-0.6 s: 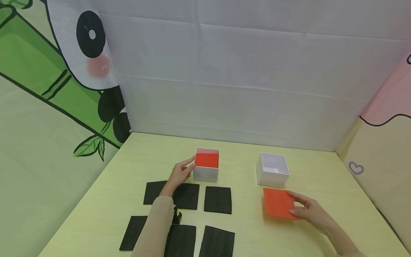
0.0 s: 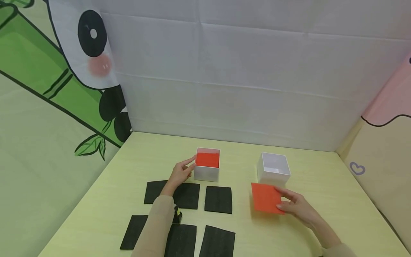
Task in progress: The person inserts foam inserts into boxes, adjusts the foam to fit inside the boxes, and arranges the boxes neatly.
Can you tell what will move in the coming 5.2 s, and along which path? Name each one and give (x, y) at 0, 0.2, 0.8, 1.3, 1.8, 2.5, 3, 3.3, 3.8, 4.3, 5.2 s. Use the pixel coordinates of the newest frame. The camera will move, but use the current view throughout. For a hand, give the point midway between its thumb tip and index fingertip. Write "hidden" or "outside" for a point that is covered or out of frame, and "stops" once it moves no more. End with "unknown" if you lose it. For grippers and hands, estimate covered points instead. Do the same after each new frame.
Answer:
orange foam square: (267, 198) (263, 196) (251, 187) (243, 178) (233, 164) (215, 155) (209, 155) stops
right hand: (268, 195) (264, 193) (253, 185) (245, 176) (236, 163) (219, 151) (212, 151) (210, 151) (209, 156) (208, 158) (192, 162)

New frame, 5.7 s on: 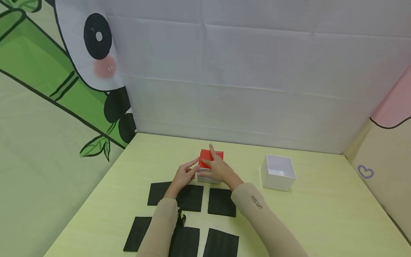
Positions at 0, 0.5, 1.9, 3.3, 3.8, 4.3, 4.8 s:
left hand: (194, 162) (194, 162) (195, 162) (195, 163) (207, 174) (214, 185) (217, 190)
right hand: (194, 166) (197, 175) (203, 165) (228, 163) (242, 161) (258, 163) (271, 166)

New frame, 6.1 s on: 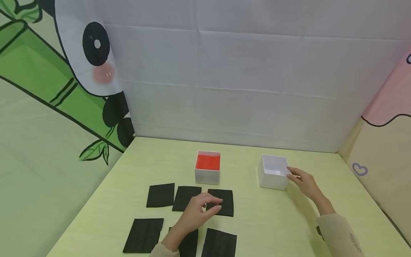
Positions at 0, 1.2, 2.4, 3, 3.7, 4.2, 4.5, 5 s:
black foam square: (220, 244) (220, 244) (222, 247) (221, 246) (220, 245) (222, 237) (224, 233) (224, 225)
left hand: (217, 203) (218, 237) (214, 251) (214, 250) (214, 242) (213, 232) (215, 229) (215, 220)

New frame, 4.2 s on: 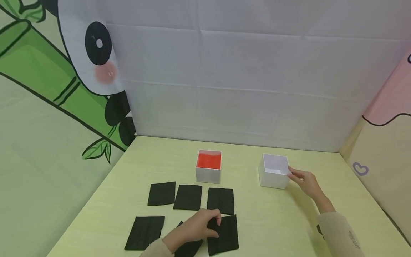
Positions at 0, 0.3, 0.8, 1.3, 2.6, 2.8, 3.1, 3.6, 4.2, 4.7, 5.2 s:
black foam square: (223, 235) (224, 231) (225, 223) (227, 222) (237, 205) (239, 205) (243, 203) (249, 195) (255, 188) (257, 181) (263, 172)
left hand: (214, 230) (216, 227) (216, 218) (219, 207) (225, 198) (225, 198) (228, 195) (234, 189) (241, 182) (243, 175) (248, 166)

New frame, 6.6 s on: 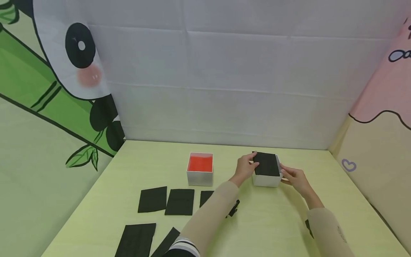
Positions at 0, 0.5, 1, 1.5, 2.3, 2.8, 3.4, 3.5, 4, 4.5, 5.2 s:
left hand: (251, 156) (250, 155) (251, 156) (253, 159) (255, 159) (264, 166) (266, 169) (267, 169) (274, 169) (273, 172) (268, 174)

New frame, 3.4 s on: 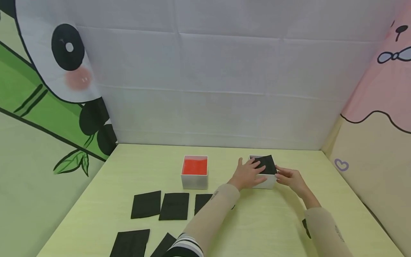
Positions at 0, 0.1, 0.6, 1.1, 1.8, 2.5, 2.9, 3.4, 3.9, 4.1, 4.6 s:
left hand: (260, 172) (261, 171) (268, 172) (268, 175) (263, 177) (257, 174) (252, 176) (252, 178) (254, 173) stops

